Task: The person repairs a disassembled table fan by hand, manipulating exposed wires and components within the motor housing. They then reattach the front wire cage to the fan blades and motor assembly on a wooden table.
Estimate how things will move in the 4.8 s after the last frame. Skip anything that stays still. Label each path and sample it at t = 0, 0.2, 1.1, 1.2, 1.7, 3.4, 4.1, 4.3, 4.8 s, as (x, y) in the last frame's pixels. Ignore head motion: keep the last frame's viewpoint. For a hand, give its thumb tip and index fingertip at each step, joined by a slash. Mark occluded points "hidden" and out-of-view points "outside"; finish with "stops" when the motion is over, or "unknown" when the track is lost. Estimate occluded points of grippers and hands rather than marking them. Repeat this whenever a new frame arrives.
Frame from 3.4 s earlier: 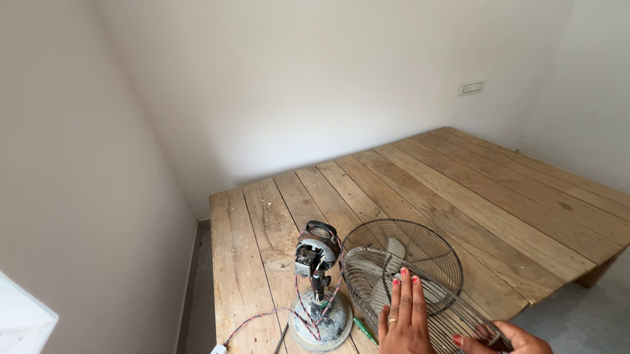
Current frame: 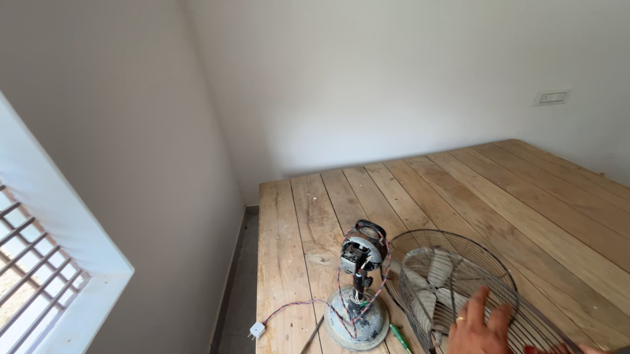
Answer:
front wire fan cage: (484, 320) (492, 318) (510, 320) (514, 320) (500, 313) (482, 310) (501, 326) (494, 322) (495, 327)
left hand: (513, 334)/(504, 312) (499, 333)/(503, 290) (498, 302)/(504, 268) (495, 302)/(500, 268) (489, 306)/(497, 271) (485, 316)/(491, 294) (481, 315)/(486, 282) (480, 315)/(484, 282) (470, 318)/(467, 280)

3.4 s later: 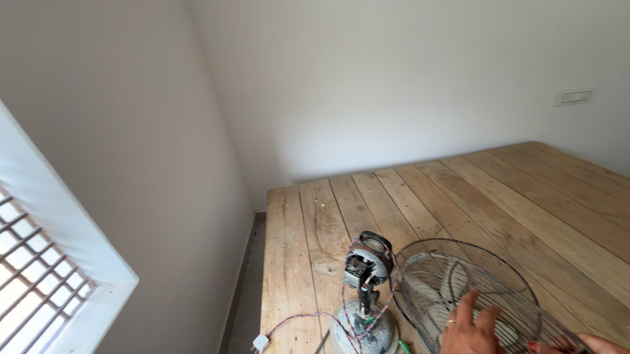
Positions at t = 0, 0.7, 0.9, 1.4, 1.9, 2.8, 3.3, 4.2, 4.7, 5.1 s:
front wire fan cage: (487, 327) (505, 347) (497, 343) (500, 347) outside outside outside outside outside outside
left hand: (488, 335)/(496, 311) (482, 336)/(488, 300) (481, 336)/(485, 299) (470, 339)/(468, 296) (522, 331)/(477, 295) (540, 343)/(507, 304) (525, 323)/(524, 293) (519, 304)/(526, 304) (529, 317)/(541, 316) (514, 307)/(528, 307)
right hand: (529, 338)/(547, 343) (524, 338)/(546, 340) (528, 340)/(547, 347) (540, 352)/outside outside outside (554, 331)/(556, 351) (553, 329)/(556, 350) (551, 321)/(549, 332) (549, 319)/(547, 322)

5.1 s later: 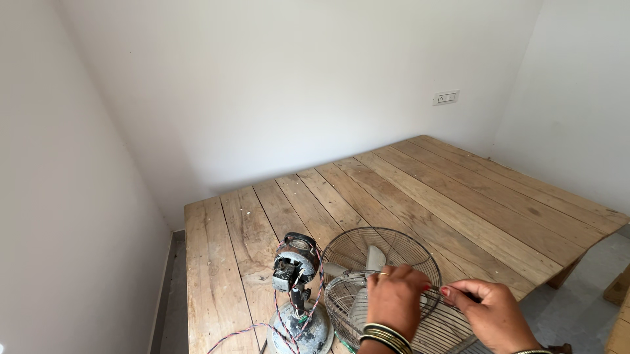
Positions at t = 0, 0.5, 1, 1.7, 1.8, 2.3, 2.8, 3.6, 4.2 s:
front wire fan cage: (433, 336) (422, 334) (419, 336) (402, 334) (400, 331) (401, 331) (412, 341) outside (401, 341)
left hand: (415, 287)/(425, 284) (408, 280)/(407, 284) (407, 290)/(411, 289) (411, 303)/(412, 299) (410, 307)/(412, 303) (413, 310)/(411, 307) (403, 300)/(406, 300) (392, 300)/(408, 290) (380, 286)/(392, 278)
right hand: (443, 290)/(442, 292) (448, 295)/(447, 297) (430, 295)/(433, 296) (423, 309)/(423, 303) (425, 310)/(426, 304) (422, 311)/(426, 306) (413, 304)/(416, 302) (414, 303)/(414, 299) (414, 298)/(417, 305)

